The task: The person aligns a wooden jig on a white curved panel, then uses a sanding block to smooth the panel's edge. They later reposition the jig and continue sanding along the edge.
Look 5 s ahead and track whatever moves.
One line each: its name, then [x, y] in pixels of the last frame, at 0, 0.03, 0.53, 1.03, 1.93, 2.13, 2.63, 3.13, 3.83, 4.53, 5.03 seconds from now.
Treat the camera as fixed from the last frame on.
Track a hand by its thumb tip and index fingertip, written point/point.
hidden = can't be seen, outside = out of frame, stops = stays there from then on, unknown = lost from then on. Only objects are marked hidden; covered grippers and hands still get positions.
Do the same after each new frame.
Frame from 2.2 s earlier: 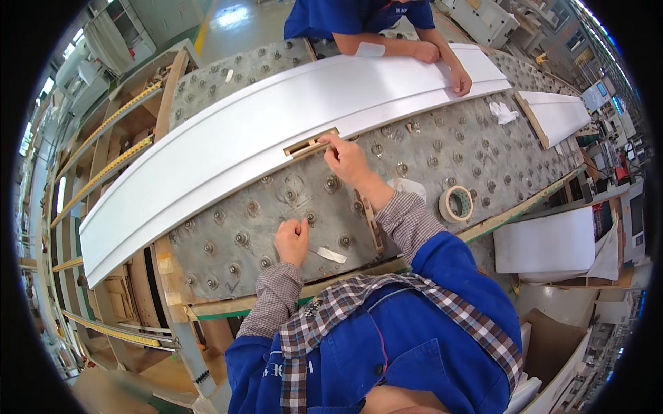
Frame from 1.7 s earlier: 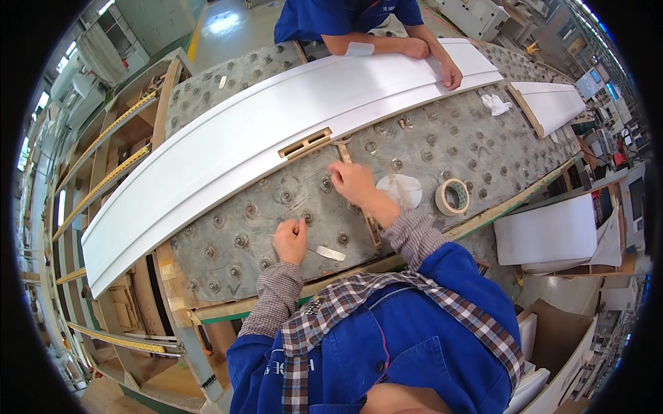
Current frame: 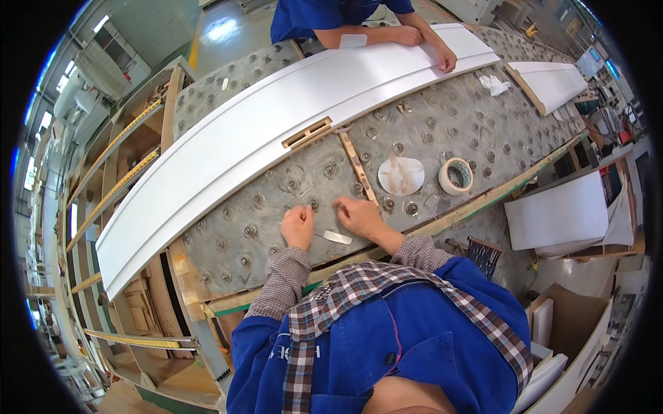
right hand: [341, 209]/[338, 204] [340, 209]/[338, 204] [341, 207]/[340, 201] [341, 207]/[340, 201] [310, 170]/[303, 139] [310, 168]/[303, 138] [332, 203]/[331, 180] [333, 204]/[330, 190] [334, 203]/[331, 195] stops

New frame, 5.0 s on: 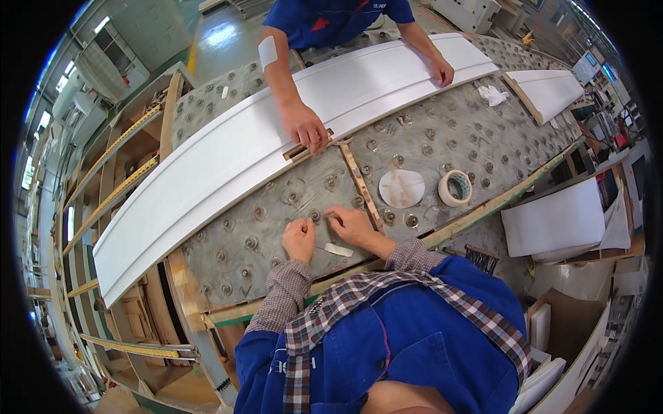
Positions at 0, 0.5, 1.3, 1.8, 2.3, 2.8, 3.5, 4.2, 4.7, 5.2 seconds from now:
left hand: [310, 220]/[303, 232] [311, 221]/[304, 233] [312, 219]/[305, 231] [311, 218]/[304, 231] [312, 220]/[304, 232] [310, 220]/[304, 232] [300, 193]/[294, 192] [298, 195]/[294, 195] [296, 195]/[293, 196] [293, 193]/[288, 193]
right hand: [331, 220]/[327, 213] [331, 220]/[328, 213] [332, 218]/[329, 211] [332, 217]/[328, 210] [332, 218]/[328, 211] [332, 219]/[329, 213] [319, 146]/[319, 158] stops

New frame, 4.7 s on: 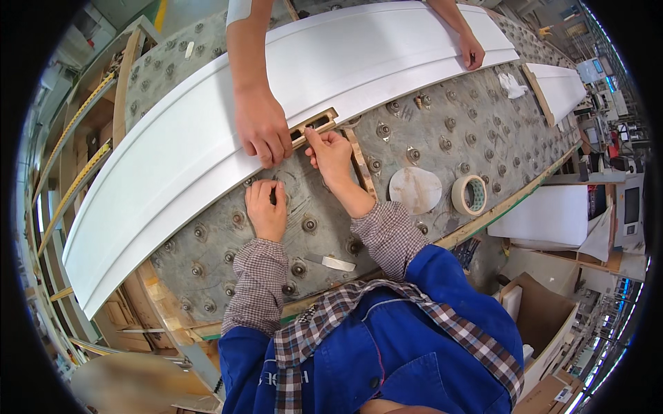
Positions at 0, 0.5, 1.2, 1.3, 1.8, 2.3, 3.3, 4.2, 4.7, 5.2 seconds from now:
long white panel with a slotted cutout: [286, 88] [286, 88] [286, 88] [286, 88] [286, 88] [286, 88] [277, 89] [277, 81] [260, 43] [251, 21]
left hand: [280, 185]/[276, 186] [277, 185]/[272, 185] [264, 172]/[257, 167] [265, 172]/[257, 165] [265, 171]/[256, 163] [261, 171]/[254, 161] [215, 186]/[206, 153] [202, 198]/[191, 151] [158, 170]/[158, 116] [130, 142]/[147, 99]
right hand: [309, 129]/[312, 144] [307, 128]/[312, 143] [309, 129]/[314, 144] [311, 128]/[316, 142] [310, 127]/[314, 141] [314, 124]/[312, 141] [366, 97]/[345, 73] [380, 100]/[349, 64] [383, 43]/[341, 21] [388, 14]/outside

